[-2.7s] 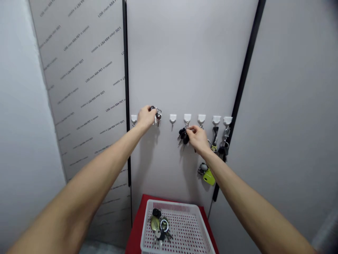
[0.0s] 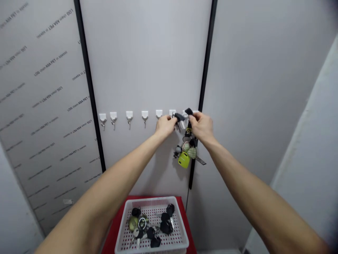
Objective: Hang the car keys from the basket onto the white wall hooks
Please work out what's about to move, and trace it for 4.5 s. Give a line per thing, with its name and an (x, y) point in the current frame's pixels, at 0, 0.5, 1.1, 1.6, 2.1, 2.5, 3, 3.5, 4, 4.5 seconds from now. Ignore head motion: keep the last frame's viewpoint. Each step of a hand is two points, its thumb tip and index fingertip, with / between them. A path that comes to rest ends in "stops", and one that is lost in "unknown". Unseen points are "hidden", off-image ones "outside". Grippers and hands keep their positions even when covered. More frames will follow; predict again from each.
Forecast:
keys with neon yellow fob and black strap: (185, 152) (164, 214) (152, 213) stops
key with metal clip chain: (193, 138) (193, 138) (191, 137) (182, 142) (175, 190) (168, 238) (168, 238) (169, 220) (170, 209) (179, 177)
ring of small black-headed keys: (178, 121) (155, 181) hidden hidden hidden hidden hidden hidden hidden hidden
left hand: (176, 119)/(175, 124) (155, 181)/(158, 184) (140, 219)/(145, 209) (138, 221)/(143, 210) (136, 222)/(142, 212) (151, 156)/(157, 175) (159, 148)/(164, 171) (156, 224)/(157, 222) (157, 226)/(159, 222) (179, 177)/(181, 177)
right hand: (189, 118)/(187, 120) (160, 176)/(154, 179) (194, 137)/(194, 139) (186, 130)/(185, 136) (164, 210)/(165, 218) (178, 156)/(179, 176) (179, 146)/(178, 168) (167, 233)/(165, 222) (168, 212)/(165, 206) (178, 165)/(179, 159)

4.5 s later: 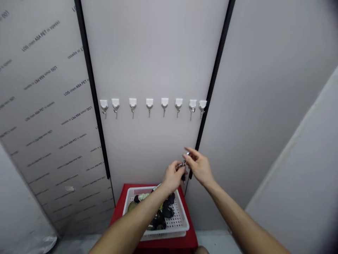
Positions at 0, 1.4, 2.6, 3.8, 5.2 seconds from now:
keys with neon yellow fob and black strap: (146, 196) (146, 196) (153, 200) (225, 218) (193, 155)
key with metal clip chain: (184, 167) (198, 132) stops
left hand: (184, 167)/(185, 167) (164, 168)/(165, 165) (146, 214)/(150, 206) unknown
right hand: (184, 155)/(184, 149) (198, 128)/(199, 127) (160, 217)/(156, 210) (197, 166)/(193, 158) (192, 114)/(192, 114)

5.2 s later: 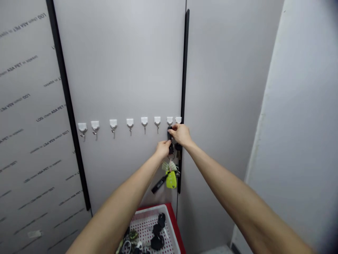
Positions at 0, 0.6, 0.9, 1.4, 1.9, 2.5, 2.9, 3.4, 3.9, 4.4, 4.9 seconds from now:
black car key with red button: (162, 219) (162, 219) (162, 219) (162, 219) (162, 219) (162, 219) (162, 219) (162, 219) (161, 222) (149, 231) (145, 196)
bunch of large black-headed keys: (157, 238) (157, 238) (155, 239) (156, 244) (150, 230) (154, 166) (159, 132) (159, 137) stops
left hand: (171, 141)/(174, 145) (146, 221)/(148, 214) (149, 244)/(150, 234) (150, 247)/(150, 245) (148, 235)/(150, 220) (152, 167)/(152, 163) (156, 132)/(156, 131) (147, 188)/(148, 183) (147, 237)/(149, 234) (150, 237)/(151, 221) (149, 199)/(150, 192)
right hand: (169, 130)/(170, 130) (156, 221)/(152, 220) (155, 232)/(153, 232) (158, 241)/(152, 241) (150, 225)/(148, 230) (156, 160)/(155, 159) (161, 127)/(157, 126) (159, 179)/(155, 177) (160, 216)/(159, 219) (149, 224)/(147, 227) (143, 185)/(144, 183)

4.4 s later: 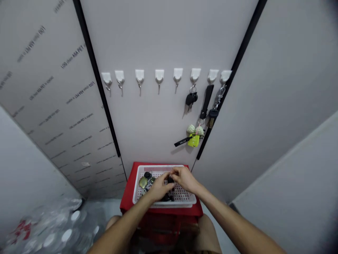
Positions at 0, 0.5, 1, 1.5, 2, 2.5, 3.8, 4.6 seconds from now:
black car key with red button: (171, 181) (170, 156) (177, 94) (176, 101) stops
left hand: (173, 186)/(174, 175) (178, 158)/(177, 153) (181, 91)/(184, 94) (169, 123)/(170, 121) (155, 188)/(159, 182) (160, 193)/(161, 192) (163, 179)/(160, 180) (166, 183)/(165, 183)
right hand: (173, 177)/(171, 178) (172, 145)/(172, 144) (183, 81)/(177, 80) (183, 100)/(179, 94) (167, 193)/(162, 193) (167, 197)/(165, 192) (171, 185)/(166, 185) (168, 187)/(166, 189)

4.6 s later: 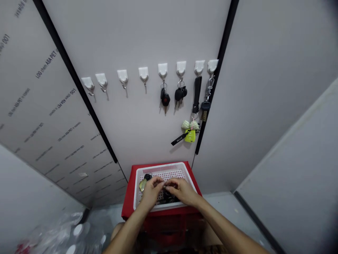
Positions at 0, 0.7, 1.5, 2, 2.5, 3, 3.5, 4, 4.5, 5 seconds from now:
keys with olive oval fob: (143, 185) (143, 185) (143, 185) (143, 185) (149, 188) (155, 192) (153, 185) (154, 179) (128, 122) (128, 109)
ring of small black-headed keys: (166, 189) (166, 175) (145, 99) stops
left hand: (165, 184)/(164, 184) (167, 165)/(165, 164) (145, 91)/(145, 95) unknown
right hand: (167, 187)/(166, 190) (166, 166)/(166, 165) (149, 84)/(143, 84) (162, 172)/(158, 168) (161, 201)/(162, 196) (162, 199)/(158, 197) (163, 185)/(161, 186) (155, 169)/(154, 173) (123, 103)/(124, 100) (126, 94)/(122, 89)

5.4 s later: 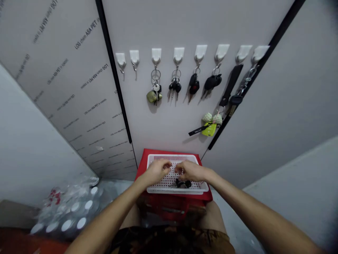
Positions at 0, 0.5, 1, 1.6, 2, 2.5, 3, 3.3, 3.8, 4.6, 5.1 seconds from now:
bunch of black and silver keys: (183, 183) (177, 178) (171, 168) (169, 168) (172, 164) (168, 165) (158, 157) (147, 123) (133, 77) (136, 83) (136, 83)
left hand: (169, 169)/(173, 168) (176, 183)/(176, 182) (168, 170)/(169, 167) (163, 167)/(166, 163) (165, 167)/(168, 163) (168, 166)/(170, 165) (156, 153)/(158, 155) (146, 114)/(147, 116) (127, 62)/(129, 64) (152, 159)/(156, 158) (160, 164)/(161, 164)
right hand: (181, 179)/(176, 175) (180, 184)/(179, 182) (177, 173)/(173, 167) (177, 173)/(173, 174) (180, 162)/(181, 163) (175, 162)/(174, 162) (166, 149)/(164, 149) (155, 128)/(151, 126) (134, 74)/(129, 69) (163, 164)/(159, 162) (163, 161)/(161, 164)

